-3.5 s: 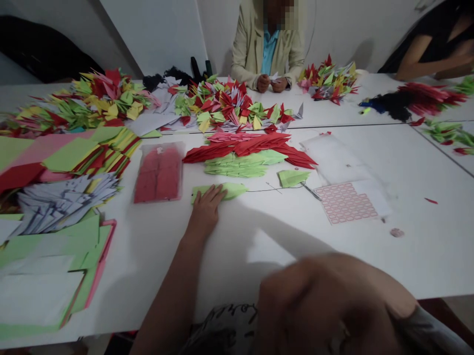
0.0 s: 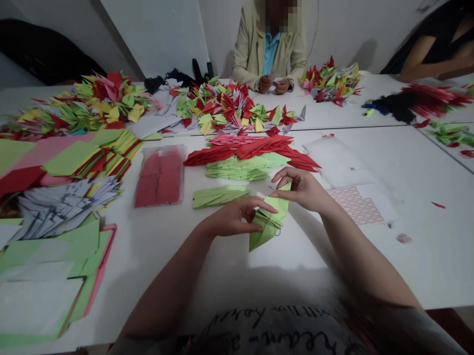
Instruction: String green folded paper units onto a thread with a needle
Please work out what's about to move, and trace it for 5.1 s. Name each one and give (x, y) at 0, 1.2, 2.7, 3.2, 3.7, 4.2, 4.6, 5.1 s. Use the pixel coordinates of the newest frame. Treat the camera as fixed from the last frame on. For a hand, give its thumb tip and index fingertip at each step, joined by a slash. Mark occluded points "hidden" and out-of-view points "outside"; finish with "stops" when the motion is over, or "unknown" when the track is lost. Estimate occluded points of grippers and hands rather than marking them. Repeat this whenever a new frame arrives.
bunch of green folded paper units: (268, 217) (244, 188) (251, 207) (251, 210) (242, 200) (246, 205) (249, 209) (253, 215)
needle with black thread: (276, 226) (276, 226) (276, 226) (276, 226) (276, 226) (265, 216) (268, 203) (266, 203)
left hand: (265, 231)/(277, 212) (241, 204)/(247, 171) (256, 203)/(256, 197) (257, 201)/(253, 205) (247, 192)/(237, 199) unknown
right hand: (272, 197)/(275, 183) (287, 196)/(280, 195) (262, 198)/(259, 199) (264, 192)/(262, 194) (269, 201)/(268, 202) (266, 203)/(267, 206) (270, 192)/(268, 189) (268, 194)/(266, 194)

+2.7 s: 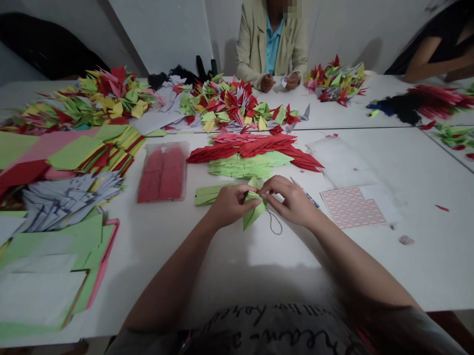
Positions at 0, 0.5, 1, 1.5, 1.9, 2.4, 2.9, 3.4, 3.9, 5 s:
bunch of green folded paper units: (253, 204) (253, 208) (245, 198) (249, 202) (252, 207) (256, 213) (258, 209) (257, 196) (256, 186) (246, 182)
needle with black thread: (274, 221) (274, 221) (274, 221) (269, 213) (273, 199) (272, 199) (270, 207) (270, 207) (268, 201) (259, 195)
left hand: (259, 201)/(259, 195) (260, 198)/(256, 202) (250, 190)/(240, 196) unknown
right hand: (266, 196)/(262, 197) (268, 190)/(266, 192) (272, 200)/(270, 201) (268, 201)/(270, 204) (274, 190)/(272, 187) (272, 192)/(269, 191) (268, 197)/(265, 189) (269, 190)/(269, 193) (271, 188)/(269, 190) (261, 194)/(260, 195)

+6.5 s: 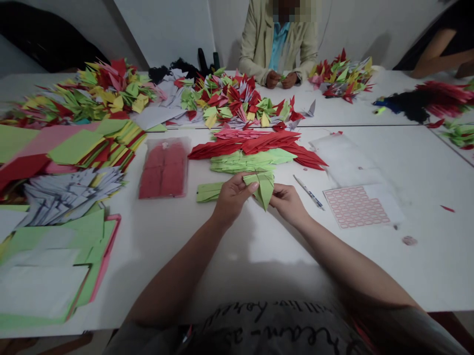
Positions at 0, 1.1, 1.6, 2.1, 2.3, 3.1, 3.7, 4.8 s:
left hand: (261, 184)/(259, 178) (260, 188)/(260, 176) (254, 182)/(263, 177) (256, 183)/(264, 177) (257, 185)/(265, 181) (267, 202)/(266, 178) (268, 210)/(267, 175) (258, 195)/(268, 172)
right hand: (262, 196)/(264, 202) (264, 191)/(265, 192) (266, 192)/(268, 193) (266, 192)/(267, 193) (266, 193)/(266, 190) (262, 197)/(258, 185) (264, 200)/(258, 188) (271, 198)/(272, 198)

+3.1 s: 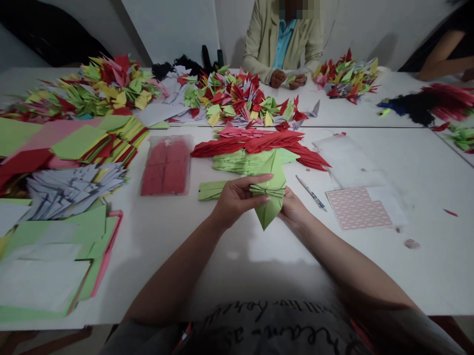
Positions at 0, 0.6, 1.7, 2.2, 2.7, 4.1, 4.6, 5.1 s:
bunch of green folded paper units: (270, 190) (271, 193) (266, 176) (265, 175) (266, 175) (264, 178) (256, 183) (249, 179)
needle with black thread: hidden hidden (270, 193) (272, 194) (271, 196) (286, 181) (264, 188) (262, 183)
left hand: (272, 202)/(271, 177) (272, 209)/(272, 174) (262, 194)/(273, 171) (262, 194)/(266, 168) (262, 195)/(266, 167) (268, 195)/(261, 162) (249, 174)/(254, 161) (236, 168)/(243, 157)
right hand: (266, 197)/(261, 184) (267, 199)/(261, 187) (275, 198)/(276, 197) (278, 200)/(278, 203) (277, 202)/(276, 204) (289, 178)/(294, 183) (274, 185)/(268, 188) (274, 191)/(271, 187)

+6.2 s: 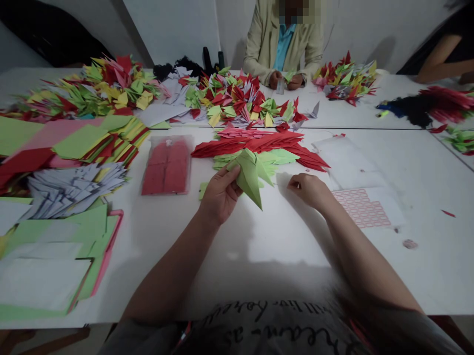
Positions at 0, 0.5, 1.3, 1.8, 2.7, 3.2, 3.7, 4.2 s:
bunch of green folded paper units: (250, 175) (255, 176) (267, 184) (253, 177) (258, 178) (253, 167) (278, 192) (265, 187)
needle with black thread: (255, 157) hidden hidden hidden (264, 200) (250, 200) (259, 216) (289, 172)
left hand: (238, 168)/(240, 163) (237, 168)/(247, 173) (250, 173)/(262, 172) (235, 167)/(246, 167) (246, 186)/(258, 170) (238, 187)/(258, 183) (264, 210)/(264, 219) (249, 196)/(250, 209)
right hand: (293, 187)/(291, 189) (275, 188)/(269, 182) (273, 193)/(276, 196) (276, 198)/(273, 195) (261, 201)/(258, 199) (273, 189)/(268, 188) (278, 195)/(277, 190) (295, 176)/(288, 173)

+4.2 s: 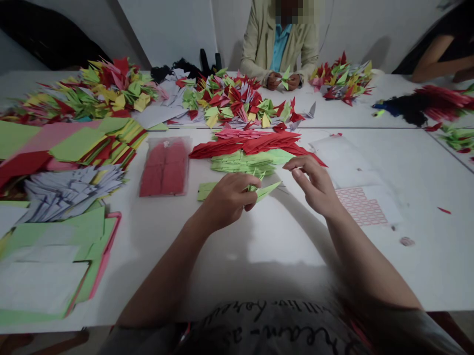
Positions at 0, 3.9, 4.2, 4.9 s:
needle with black thread: (284, 172) (268, 188) (266, 188) (269, 186)
right hand: (291, 175)/(284, 173) (281, 185)/(282, 186) (280, 187)/(280, 187) (277, 188)/(276, 187)

